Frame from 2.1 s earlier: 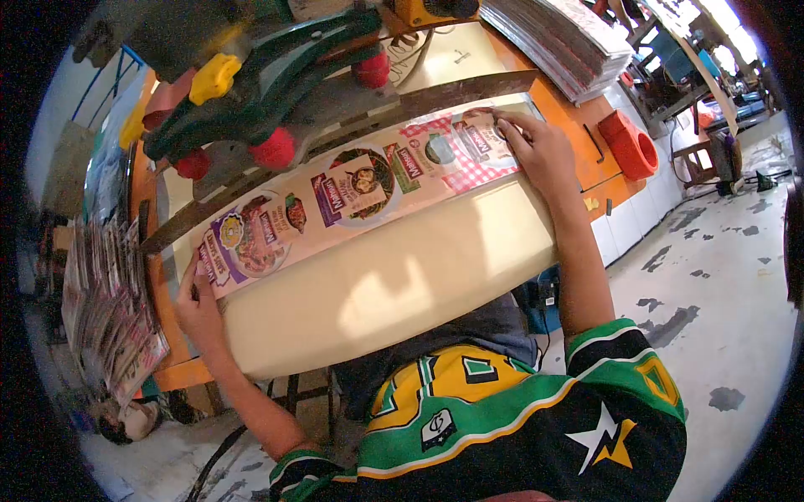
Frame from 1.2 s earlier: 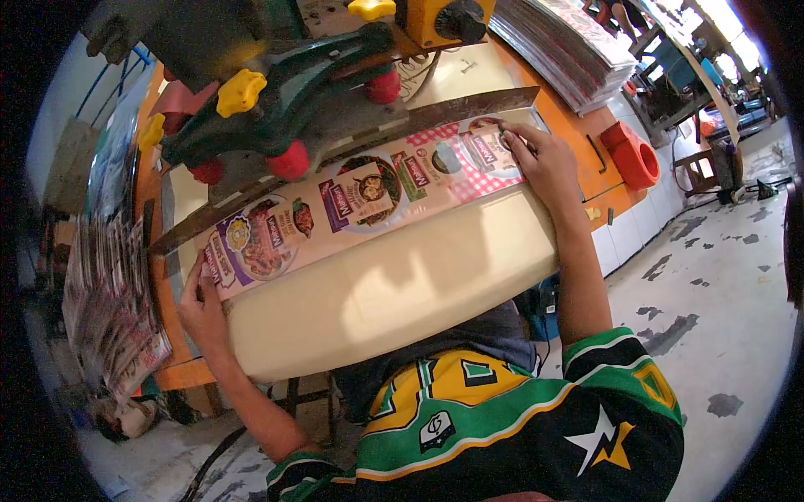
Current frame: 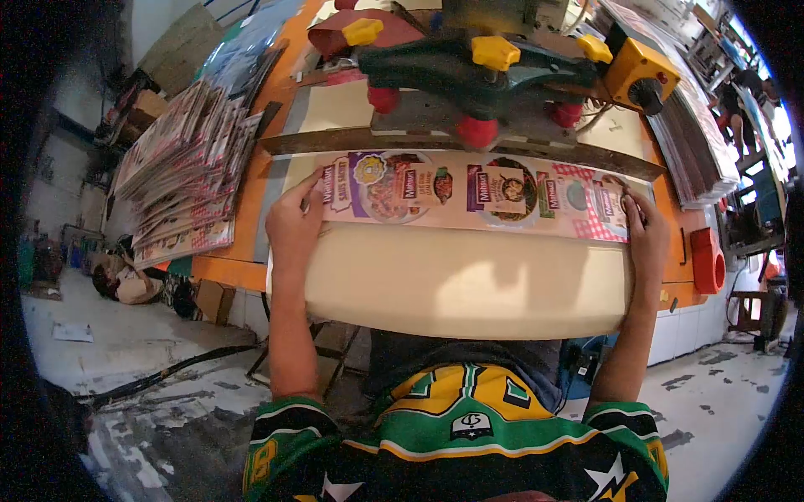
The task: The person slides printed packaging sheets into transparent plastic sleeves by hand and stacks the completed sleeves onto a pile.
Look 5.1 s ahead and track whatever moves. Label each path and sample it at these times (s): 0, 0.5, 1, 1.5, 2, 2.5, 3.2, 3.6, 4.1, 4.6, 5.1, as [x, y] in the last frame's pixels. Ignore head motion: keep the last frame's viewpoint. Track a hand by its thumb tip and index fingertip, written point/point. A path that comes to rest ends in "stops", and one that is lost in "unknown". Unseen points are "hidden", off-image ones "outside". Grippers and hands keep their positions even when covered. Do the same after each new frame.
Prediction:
left hand: [318, 190]/[318, 171] [319, 187]/[318, 172] [323, 186]/[324, 171] [325, 187]/[324, 172] [328, 183]/[324, 172] [320, 192]/[321, 176] [335, 225]/[329, 199] stops
right hand: [631, 201]/[631, 195] [632, 202]/[632, 196] [632, 202]/[632, 196] [631, 201]/[630, 196] [632, 201]/[630, 195] [632, 205]/[631, 197] [636, 221]/[635, 205] stops

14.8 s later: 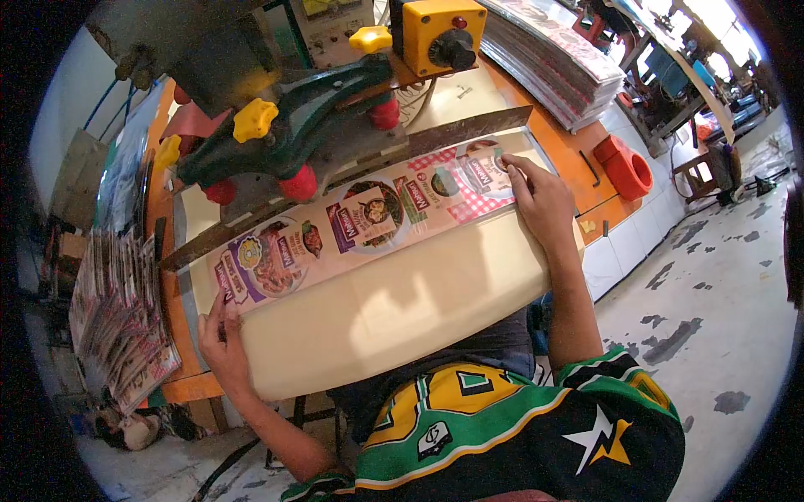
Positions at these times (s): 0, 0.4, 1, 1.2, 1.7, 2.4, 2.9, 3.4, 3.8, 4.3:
left hand: [231, 308]/[220, 291] [231, 307]/[222, 294] [232, 307]/[221, 292] [232, 307]/[221, 291] [233, 308]/[222, 292] [233, 307]/[221, 292] [231, 307]/[221, 291] [231, 309]/[220, 292] [215, 325]/[196, 305] [180, 316]/[181, 288]
right hand: [515, 172]/[511, 161] [515, 171]/[510, 160] [514, 172]/[510, 159] [515, 172]/[510, 160] [515, 172]/[510, 160] [515, 172]/[511, 160] [514, 171]/[510, 158] [516, 170]/[513, 157] [533, 167]/[541, 145] [549, 157]/[532, 137]

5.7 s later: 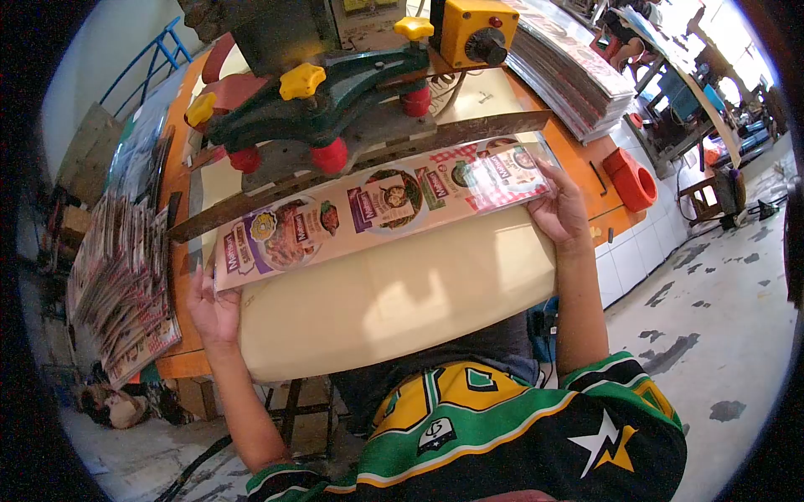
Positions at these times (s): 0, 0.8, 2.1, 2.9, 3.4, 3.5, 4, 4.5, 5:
long printed packaging sheet in clear plastic sleeve: [374, 207] [371, 207] [364, 229] stops
left hand: [196, 270]/[212, 245] [214, 271]/[212, 245] [179, 286]/[187, 277] stops
right hand: [548, 163]/[526, 152] [541, 167]/[526, 149] [574, 167]/[549, 148] [567, 165]/[540, 151] stops

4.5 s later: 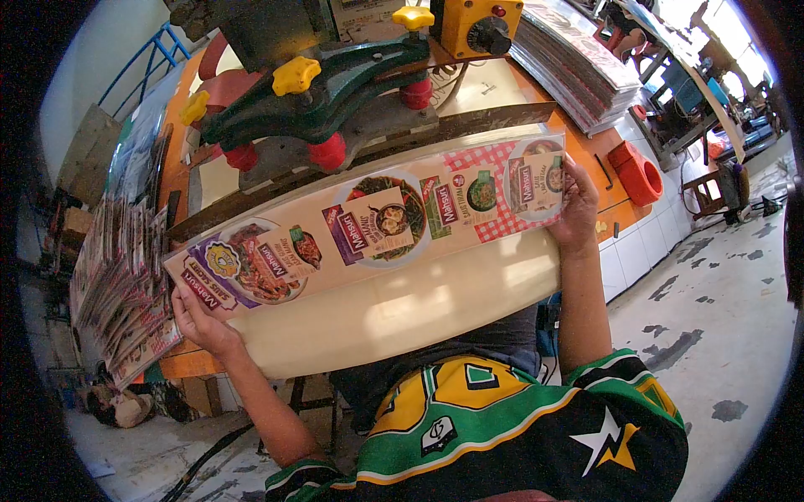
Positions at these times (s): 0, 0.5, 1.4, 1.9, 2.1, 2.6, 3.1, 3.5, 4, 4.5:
long printed packaging sheet in clear plastic sleeve: [364, 230] [364, 230] [362, 230] [349, 237] [350, 239] [343, 256] [328, 269] [337, 274] [326, 281] [315, 291]
left hand: [180, 289]/[189, 281] [179, 290]/[188, 282] [183, 287]/[192, 281] [184, 287]/[189, 279] [187, 284]/[190, 279] [200, 279]/[177, 271] [502, 199]/[485, 168] [528, 188]/[517, 180] [532, 203]/[527, 194] [534, 223]/[537, 209]

